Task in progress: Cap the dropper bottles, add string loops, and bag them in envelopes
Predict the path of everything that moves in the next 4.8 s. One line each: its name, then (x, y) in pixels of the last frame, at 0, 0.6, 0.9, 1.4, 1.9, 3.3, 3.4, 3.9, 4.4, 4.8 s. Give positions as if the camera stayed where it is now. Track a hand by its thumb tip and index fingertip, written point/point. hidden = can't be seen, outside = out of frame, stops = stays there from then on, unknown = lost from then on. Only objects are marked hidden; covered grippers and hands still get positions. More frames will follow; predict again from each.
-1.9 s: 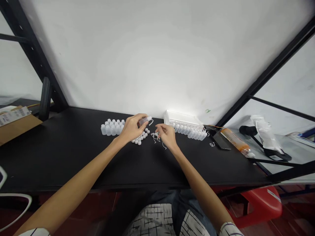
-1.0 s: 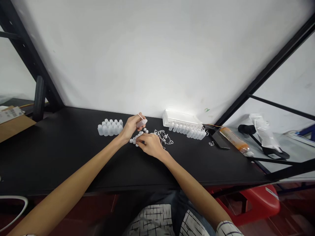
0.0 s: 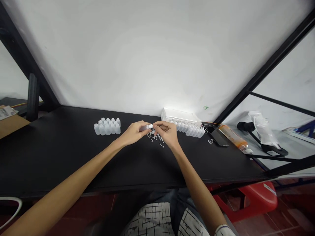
small translucent dropper bottle: (145, 128) (146, 129) (146, 131) (147, 131) (148, 132) stops
white dropper bottle cap: (151, 127) (151, 128) (151, 129) (151, 130) (151, 131) stops
left hand: (152, 129)/(152, 128) (151, 131)/(151, 132) (152, 131)/(151, 134) (150, 131)/(152, 132) (150, 132)/(149, 135) (152, 134)/(153, 135) (152, 135)/(152, 137) stops
right hand: (154, 125)/(153, 126) (150, 128)/(151, 128) (150, 129)/(151, 129) (152, 126)/(153, 132) (151, 126)/(153, 130) (153, 129)/(153, 133) (153, 129)/(155, 136) stops

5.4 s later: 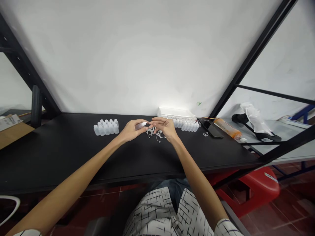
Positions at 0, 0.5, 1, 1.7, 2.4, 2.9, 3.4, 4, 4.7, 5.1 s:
small translucent dropper bottle: (140, 125) (143, 126) (143, 127) (143, 127) (143, 128) (144, 127) (143, 126) (146, 125) (184, 125) (185, 126)
white dropper bottle cap: (144, 124) (146, 125) (147, 126) (147, 126) (147, 127) (148, 126) (147, 125) (149, 123) (185, 121) (185, 121)
right hand: (152, 123)/(152, 120) (152, 122)/(151, 119) (152, 123)/(151, 121) (152, 122)/(151, 120) (150, 123)/(150, 122) (149, 124)/(148, 119) (150, 124)/(150, 124) (153, 120)/(153, 122) (183, 120)/(184, 122) (183, 120)/(184, 121)

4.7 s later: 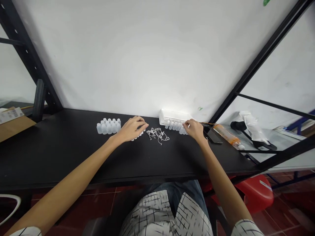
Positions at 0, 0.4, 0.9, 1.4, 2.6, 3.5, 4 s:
small translucent dropper bottle: hidden hidden hidden (116, 124) (137, 121) (144, 128) (144, 127)
left hand: (148, 125)/(147, 128) (147, 125)/(147, 128) (123, 113)/(123, 115) (123, 124)/(120, 124) (144, 121)/(144, 120) (148, 129)/(151, 127) (149, 128)/(151, 126)
right hand: (184, 124)/(185, 126) (184, 123)/(185, 125) (179, 115)/(179, 117) (168, 122)/(166, 125) (161, 126)/(159, 126) (157, 126)/(154, 125) (155, 127)/(153, 127)

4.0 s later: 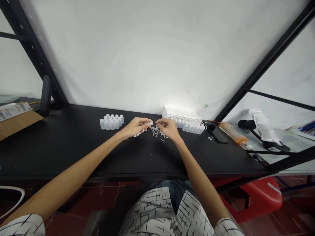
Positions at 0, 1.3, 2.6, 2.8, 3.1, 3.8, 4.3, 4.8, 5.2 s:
small translucent dropper bottle: (147, 124) (149, 127) (150, 129) (151, 128) (152, 128) (150, 129) (150, 128) (154, 128) (153, 124)
short white string loop: (154, 123) (153, 128) (153, 128) hidden hidden hidden (153, 130) (156, 126) (156, 123)
right hand: (158, 124)/(155, 124) (151, 129)/(152, 129) (152, 130)/(149, 130) (153, 129)/(150, 129) (153, 128)/(150, 129) (151, 132)/(149, 131) (150, 132)/(150, 132) (153, 131)/(154, 134) (156, 125)/(154, 125)

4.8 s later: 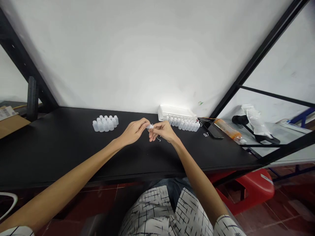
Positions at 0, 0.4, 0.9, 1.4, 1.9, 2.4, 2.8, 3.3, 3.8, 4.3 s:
small translucent dropper bottle: (150, 127) (148, 123) (128, 114) (136, 116) (143, 123) stops
short white string loop: (152, 126) (151, 123) hidden hidden hidden hidden (146, 116) stops
white dropper bottle cap: hidden hidden (140, 127) (143, 128) (149, 118) (147, 120) (148, 123) stops
left hand: (148, 123)/(150, 127) (149, 125)/(152, 123) (132, 109)/(130, 107) (140, 115)/(143, 110) (147, 126)/(147, 121) stops
right hand: (148, 130)/(149, 134) (151, 124)/(150, 125) (139, 126)/(138, 126) (144, 126)/(144, 127) (150, 116)/(151, 117) (148, 118)/(147, 118) (146, 117)/(151, 127) (146, 121)/(147, 123) (147, 117)/(150, 126) (145, 119)/(150, 129)

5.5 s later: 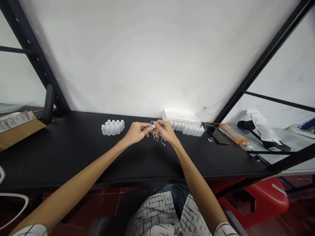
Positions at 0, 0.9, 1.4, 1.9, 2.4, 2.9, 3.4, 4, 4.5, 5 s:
small translucent dropper bottle: (149, 128) (151, 131) (150, 129) (150, 129) (150, 129) (153, 126) (188, 126) (187, 129) (181, 130) (174, 132)
short white string loop: (152, 123) (156, 126) (158, 124) (158, 124) (157, 124) (159, 120) hidden hidden hidden hidden
white dropper bottle cap: (153, 127) (157, 131) (155, 127) (154, 126) (154, 127) (157, 123) (187, 119) (188, 123) hidden hidden
left hand: (153, 128)/(154, 130) (155, 134)/(158, 132) (155, 130)/(158, 124) (154, 129)/(158, 124) (154, 129)/(159, 124) (158, 127)/(159, 120) (144, 119)/(145, 118) (141, 117)/(140, 120) (120, 108)/(119, 110) (124, 121)/(122, 122)
right hand: (152, 122)/(154, 129) (157, 123)/(156, 124) (159, 121)/(160, 124) (160, 120)/(159, 123) (157, 122)/(158, 125) (160, 120)/(159, 121) (182, 116)/(181, 117) (186, 121)/(184, 121) (185, 123)/(184, 123) (185, 119)/(183, 120)

